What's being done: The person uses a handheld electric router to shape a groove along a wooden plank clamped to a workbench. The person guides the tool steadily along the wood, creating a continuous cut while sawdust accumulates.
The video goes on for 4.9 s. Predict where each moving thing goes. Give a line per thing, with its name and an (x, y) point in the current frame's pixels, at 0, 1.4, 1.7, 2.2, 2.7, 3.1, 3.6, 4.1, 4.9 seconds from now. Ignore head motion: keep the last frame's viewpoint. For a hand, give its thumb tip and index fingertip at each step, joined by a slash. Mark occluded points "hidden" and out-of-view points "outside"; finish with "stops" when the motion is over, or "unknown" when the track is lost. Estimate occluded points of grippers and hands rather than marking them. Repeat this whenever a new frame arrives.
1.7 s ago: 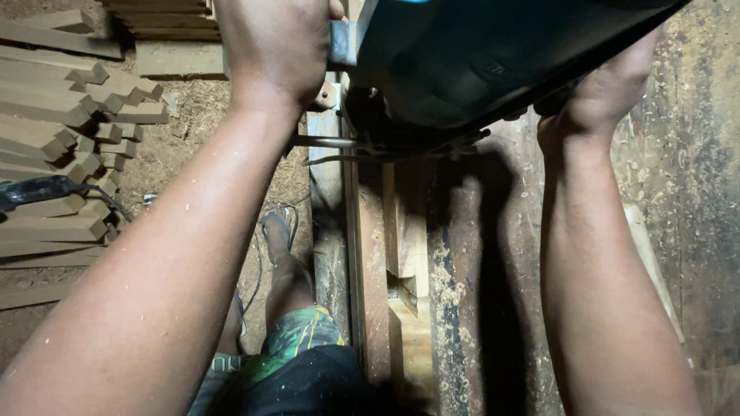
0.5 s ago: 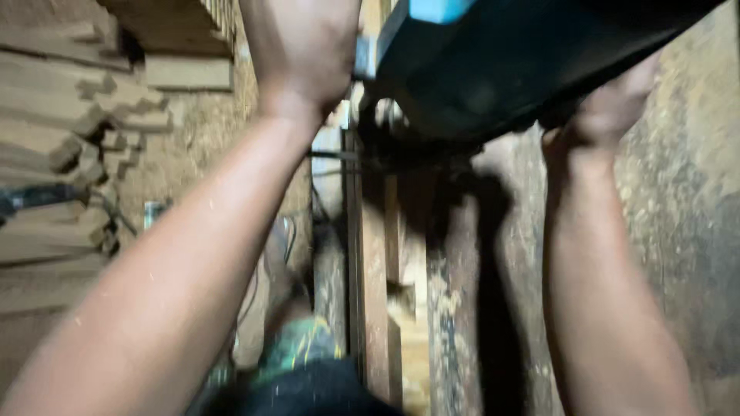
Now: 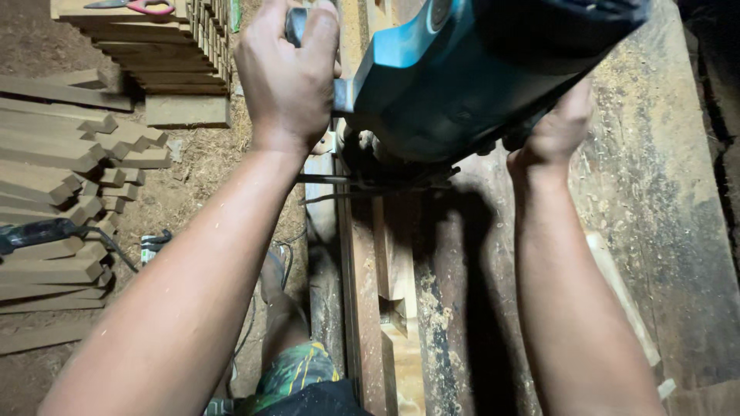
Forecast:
teal and black electric router: (462, 75) (459, 85) (446, 81) (465, 70) (472, 63) (467, 58) (451, 85) (477, 35) (466, 62)
left hand: (324, 5)/(325, 32) (317, 16)/(312, 43) (321, 8)/(321, 45) (316, 12)/(316, 45) (319, 5)/(313, 38) outside/(316, 23) outside/(319, 0) outside/(318, 3) outside/(320, 9)
right hand: (578, 72)/(555, 58) (579, 73)/(543, 73) (577, 62)/(538, 68) (579, 74)/(543, 70) (590, 75)/(559, 65) (574, 70)/(548, 64) (586, 49)/(555, 47) (596, 51)/(563, 44) (576, 59)/(542, 61)

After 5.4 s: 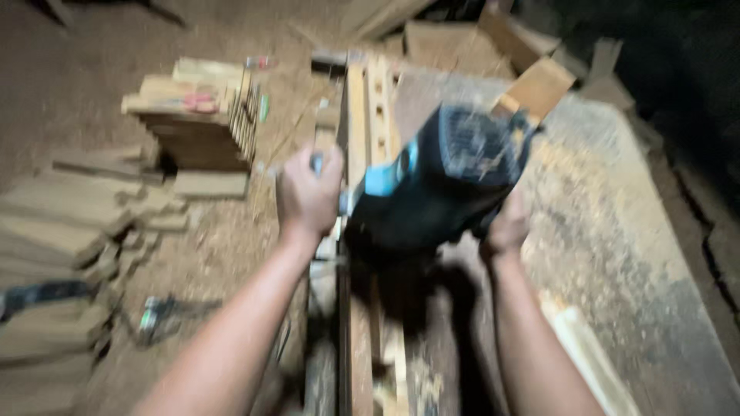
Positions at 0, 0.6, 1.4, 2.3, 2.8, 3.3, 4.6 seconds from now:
teal and black electric router: (430, 191) (431, 196) (430, 206) (431, 205) (437, 203) stops
left hand: (334, 154)/(327, 171) (333, 159)/(327, 178) (333, 174)/(326, 191) (335, 169)/(328, 188) (335, 168)/(329, 188) (337, 167)/(332, 182) (340, 172)/(332, 188)
right hand: (508, 192)/(497, 180) (510, 193)/(492, 186) (507, 199)/(486, 188) (519, 195)/(493, 186) (515, 198)/(495, 196) (504, 202)/(494, 195) (502, 208)/(497, 191)

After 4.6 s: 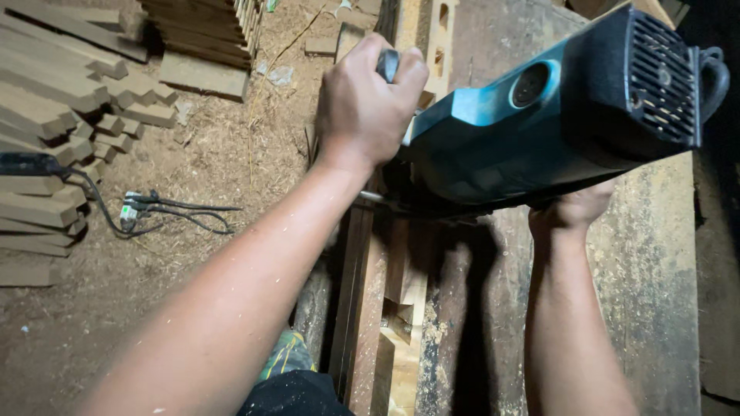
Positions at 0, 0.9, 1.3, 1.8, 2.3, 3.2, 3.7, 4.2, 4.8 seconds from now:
teal and black electric router: (526, 133) (514, 143) (523, 137) (523, 136) (510, 134) (519, 139) (516, 140) (513, 138) (524, 143)
left hand: (415, 55)/(393, 80) (427, 65)/(399, 92) (423, 53)/(394, 91) (415, 58)/(393, 90) (401, 64)/(384, 80) (412, 53)/(397, 54) (411, 42)/(398, 49) (410, 45)/(396, 50) (399, 56)/(374, 80)
right hand: (591, 150)/(587, 128) (589, 146)/(582, 147) (594, 139)/(580, 134) (586, 140)/(574, 130) (557, 136)/(552, 126) (574, 146)/(572, 136) (563, 140)/(562, 135) (567, 140)/(565, 127) (575, 149)/(575, 135)

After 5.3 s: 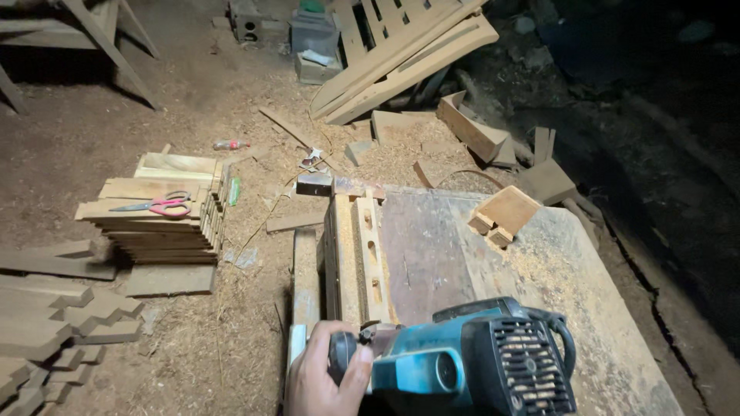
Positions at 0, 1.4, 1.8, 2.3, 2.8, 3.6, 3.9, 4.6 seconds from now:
teal and black electric router: (457, 370) (427, 300) (431, 306) (438, 317) (437, 317) (428, 317) (418, 324) (406, 335)
left hand: (362, 352)/(348, 331) (340, 287)/(329, 305) (346, 283)/(331, 299) (341, 296)/(334, 299) (337, 294)/(334, 299) (340, 288)/(349, 307) (337, 289)/(344, 306) (331, 298)/(330, 310)
right hand: (508, 314)/(501, 299) (510, 294)/(469, 299) (505, 290)/(470, 296) (495, 293)/(478, 277) (492, 295)/(474, 281) (490, 286)/(476, 291) (486, 283)/(473, 286) (473, 286)/(462, 292)

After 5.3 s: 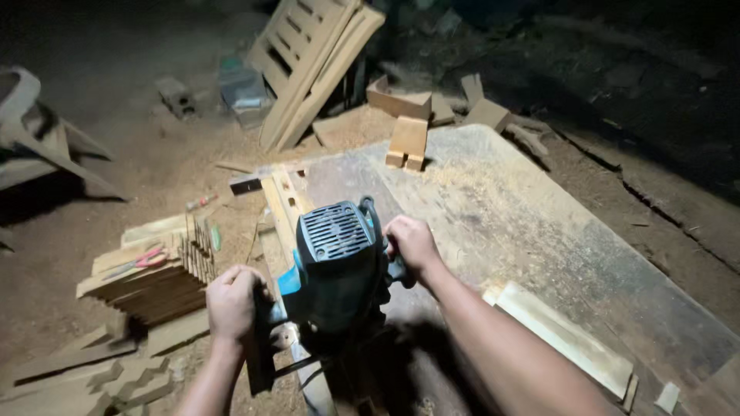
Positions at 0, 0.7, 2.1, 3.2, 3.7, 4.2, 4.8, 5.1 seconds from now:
teal and black electric router: (335, 283) (331, 266) (356, 245) (349, 248) (354, 246) (358, 237) (355, 238) (350, 237)
left hand: (257, 259)/(268, 266) (248, 255)/(260, 261) (260, 250)/(269, 259) (259, 245)/(262, 250) (260, 247)/(261, 249) (261, 238)/(263, 250) stops
right hand: (394, 213)/(390, 225) (390, 210)/(386, 220) (414, 212)/(403, 211) (400, 207)/(387, 209) (398, 212)/(392, 206) (398, 209)/(393, 200) (399, 204)/(392, 197) (394, 202)/(386, 193)

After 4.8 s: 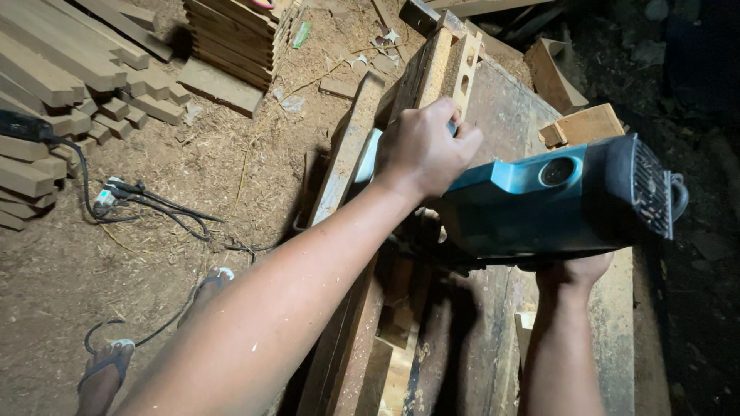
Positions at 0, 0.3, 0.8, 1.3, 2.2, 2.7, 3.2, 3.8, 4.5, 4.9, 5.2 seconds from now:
teal and black electric router: (541, 208) (538, 202) (558, 201) (545, 206) (562, 197) (551, 199) (537, 204) (537, 183) stops
left hand: (467, 127)/(454, 137) (470, 128)/(456, 141) (474, 120)/(463, 136) (467, 129)/(456, 144) (498, 127)/(478, 128) (488, 124)/(473, 129) (486, 130)/(469, 130) (489, 110)/(467, 116) (498, 112)/(481, 124) (492, 113)/(477, 122) (486, 119)/(471, 130)
right hand: (595, 211)/(586, 196) (595, 206)/(585, 188) (596, 203)/(590, 185) (590, 207)/(582, 195) (609, 221)/(580, 215) (607, 228)/(581, 217) (595, 233)/(572, 220) (593, 219)/(569, 212) (585, 214)/(578, 204) (601, 218)/(575, 204) (585, 225)/(569, 216)

